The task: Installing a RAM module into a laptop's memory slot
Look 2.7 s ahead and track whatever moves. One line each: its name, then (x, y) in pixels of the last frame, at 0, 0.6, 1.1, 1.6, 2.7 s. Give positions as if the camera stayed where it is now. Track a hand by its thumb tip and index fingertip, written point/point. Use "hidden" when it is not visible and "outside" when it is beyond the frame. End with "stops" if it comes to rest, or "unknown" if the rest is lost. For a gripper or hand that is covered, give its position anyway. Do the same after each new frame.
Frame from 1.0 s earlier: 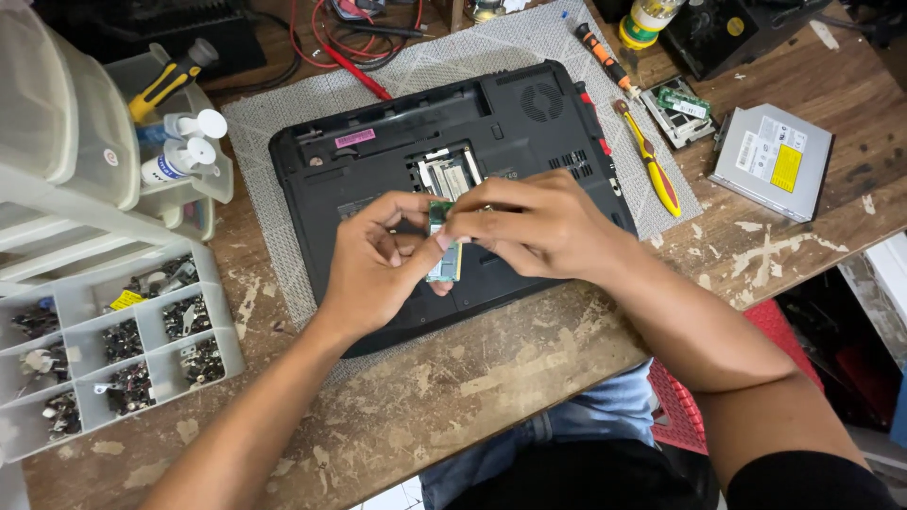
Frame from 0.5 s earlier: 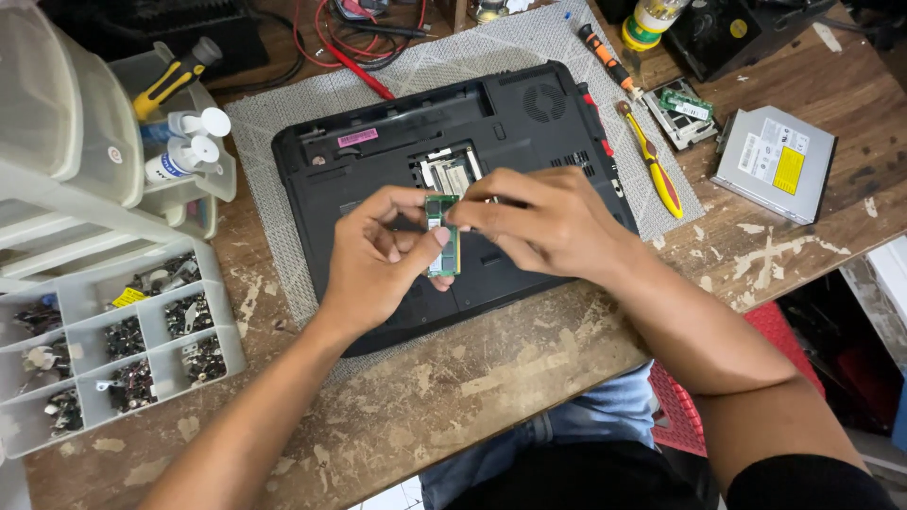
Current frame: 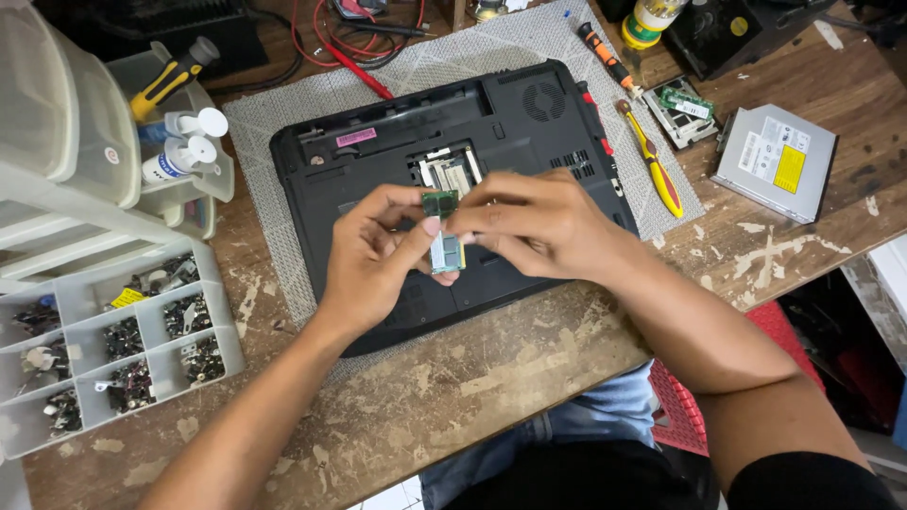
green RAM module: (442, 232) (438, 231) (440, 226) (440, 227) (425, 217)
left hand: (428, 222)/(433, 196) (415, 219)/(422, 198) (424, 216)/(426, 197) (425, 222)/(418, 209) (415, 216)/(401, 212)
right hand: (466, 228)/(447, 237) (467, 250)/(443, 271) (465, 228)/(439, 241) (474, 217)/(453, 231) (465, 234)/(438, 252)

